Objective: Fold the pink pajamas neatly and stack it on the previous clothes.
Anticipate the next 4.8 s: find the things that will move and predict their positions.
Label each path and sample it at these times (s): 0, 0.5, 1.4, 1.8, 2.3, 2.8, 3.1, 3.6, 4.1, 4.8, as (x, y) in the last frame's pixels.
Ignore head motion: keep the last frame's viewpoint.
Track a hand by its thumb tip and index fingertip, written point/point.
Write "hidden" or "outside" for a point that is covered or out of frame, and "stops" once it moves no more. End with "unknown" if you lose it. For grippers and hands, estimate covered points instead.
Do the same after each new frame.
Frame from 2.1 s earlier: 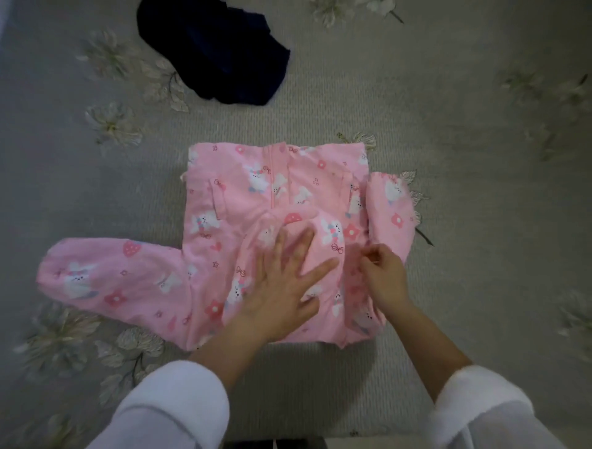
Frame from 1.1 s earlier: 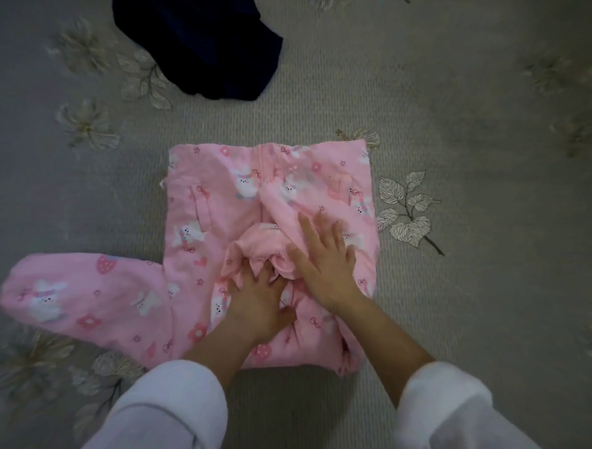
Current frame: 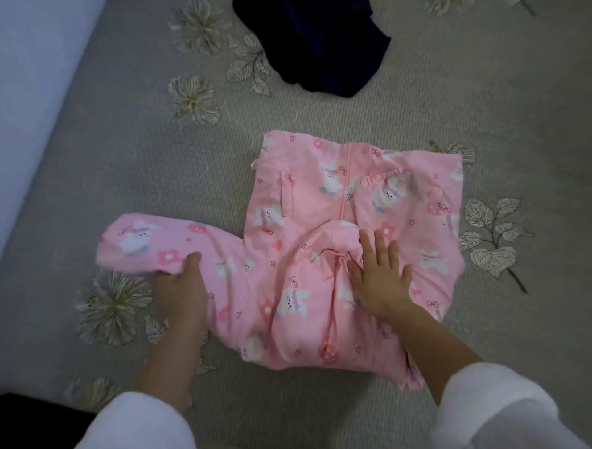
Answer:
pink bunny-print pajama top: (342, 255) (352, 256) (351, 255) (354, 273) (363, 355) (355, 312) (353, 304) (351, 302) (355, 319) outside
left hand: (196, 254)/(176, 258) (343, 269)/(339, 222) (300, 372)/(331, 305) (318, 353)/(325, 342) (312, 371)/(337, 320) (343, 324)/(343, 283) (341, 306)/(340, 267) (291, 283)/(297, 244) (288, 302)/(260, 299) unknown
right hand: (350, 258)/(363, 230) (353, 259)/(370, 229) (363, 380)/(364, 309) (390, 355)/(376, 294) (429, 378)/(427, 382) (387, 324)/(389, 280) (389, 291)/(396, 257) (424, 288)/(440, 262) (435, 315)/(450, 326) unknown

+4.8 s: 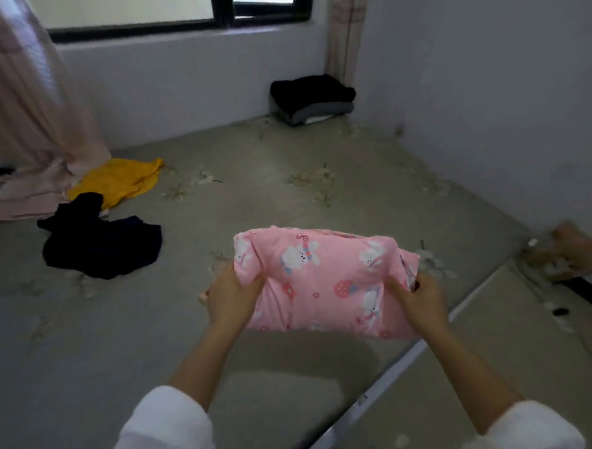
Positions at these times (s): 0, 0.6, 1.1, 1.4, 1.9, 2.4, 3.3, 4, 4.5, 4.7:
pink bunny-print pajama top: (322, 282) (568, 245) outside outside outside (548, 103) (431, 61) (356, 57) (319, 62) (314, 77)
left hand: (264, 270)/(249, 267) (520, 213)/(496, 211) (564, 150)/(538, 150) (576, 122)/(562, 121) (563, 112)/(547, 114) (527, 102)/(514, 105) (417, 62)/(414, 62) (341, 55)/(337, 57) (298, 52)/(292, 48) (295, 71)/(286, 69)
right hand: (386, 279)/(402, 290) outside outside outside outside (567, 97)/(577, 98) (440, 57)/(445, 57) (367, 49)/(363, 54) (333, 62)/(333, 68) (330, 70)/(331, 77)

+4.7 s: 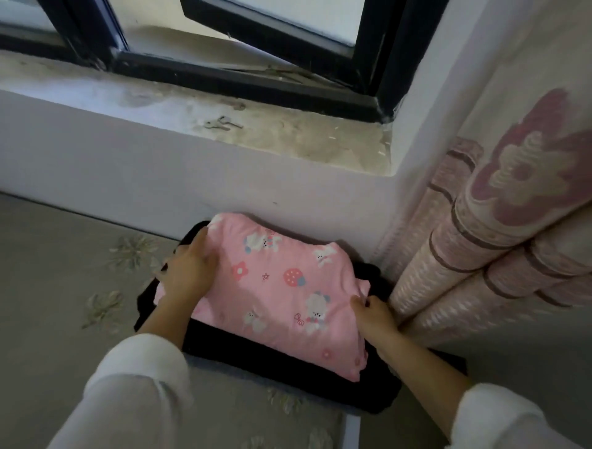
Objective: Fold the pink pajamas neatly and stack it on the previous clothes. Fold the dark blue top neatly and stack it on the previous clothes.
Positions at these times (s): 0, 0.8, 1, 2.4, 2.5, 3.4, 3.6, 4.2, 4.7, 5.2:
left hand: (215, 252)/(205, 229) (269, 282)/(257, 262) (273, 278)/(262, 261) unknown
right hand: (354, 295)/(357, 302) (304, 326)/(303, 293) (307, 323)/(303, 289) unknown

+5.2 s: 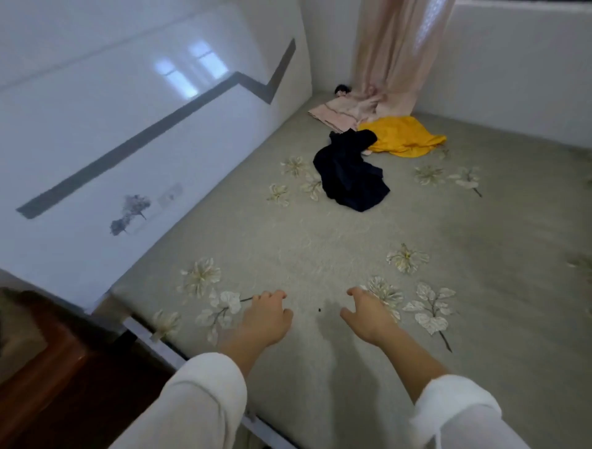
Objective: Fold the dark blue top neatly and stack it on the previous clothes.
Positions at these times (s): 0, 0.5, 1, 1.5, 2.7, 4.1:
dark blue long-sleeved top: (350, 172) (350, 172) (350, 172) (350, 181) (322, 270) (304, 287)
left hand: (287, 307)/(283, 293) (293, 243)/(290, 234) (304, 230)/(299, 217) (303, 231)/(299, 218) (289, 283)/(282, 284) (230, 279)/(232, 275)
right hand: (340, 307)/(349, 290) (333, 264)/(341, 254) (340, 227)/(351, 215) (346, 204)/(351, 202) (345, 344)/(353, 357) (350, 292)/(350, 292)

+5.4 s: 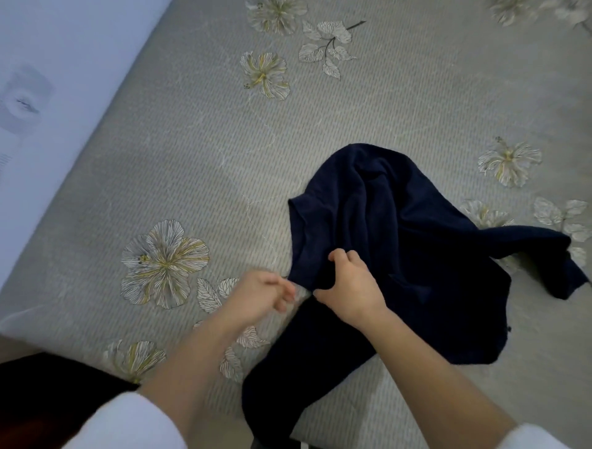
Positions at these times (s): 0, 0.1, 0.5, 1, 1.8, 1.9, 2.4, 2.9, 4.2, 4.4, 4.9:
dark blue long-sleeved top: (388, 264) (389, 264) (402, 281) (558, 338) hidden hidden hidden outside (386, 235) (390, 234) (385, 233)
left hand: (279, 292)/(297, 293) (261, 242)/(273, 244) (342, 238)/(327, 233) (352, 109)/(390, 115) unknown
right hand: (312, 288)/(329, 255) (313, 298)/(323, 261) (343, 337)/(334, 337) outside unknown

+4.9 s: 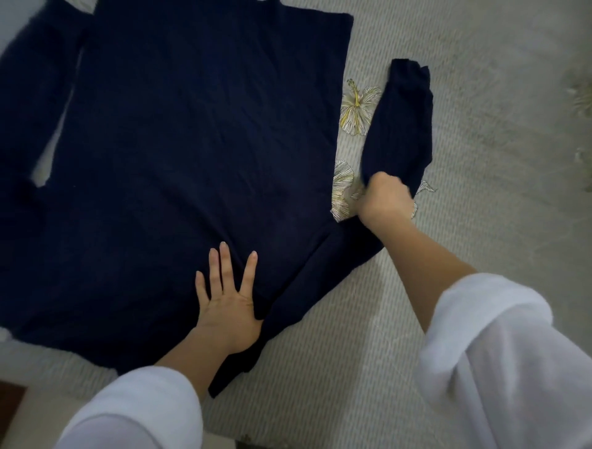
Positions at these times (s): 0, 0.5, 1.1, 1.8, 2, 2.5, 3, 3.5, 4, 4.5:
dark blue long-sleeved top: (190, 176) (200, 176) (189, 171) (162, 170) (180, 174) (179, 168) (174, 168) (160, 157) (178, 162) (174, 160)
left hand: (278, 312)/(248, 249) (300, 316)/(250, 247) (295, 316)/(247, 247) (218, 319)/(246, 281) (203, 314)/(236, 300) (203, 242)/(223, 208) (64, 164)/(68, 135) outside (63, 103)/(62, 100) (64, 111)/(66, 106)
right hand: (365, 187)/(372, 191) (453, 244)/(499, 231) (449, 224)/(460, 238) (147, 98)/(170, 117) (228, 194)/(245, 177) (234, 285)/(263, 248) (137, 206)/(161, 164) (105, 200)/(140, 150) stops

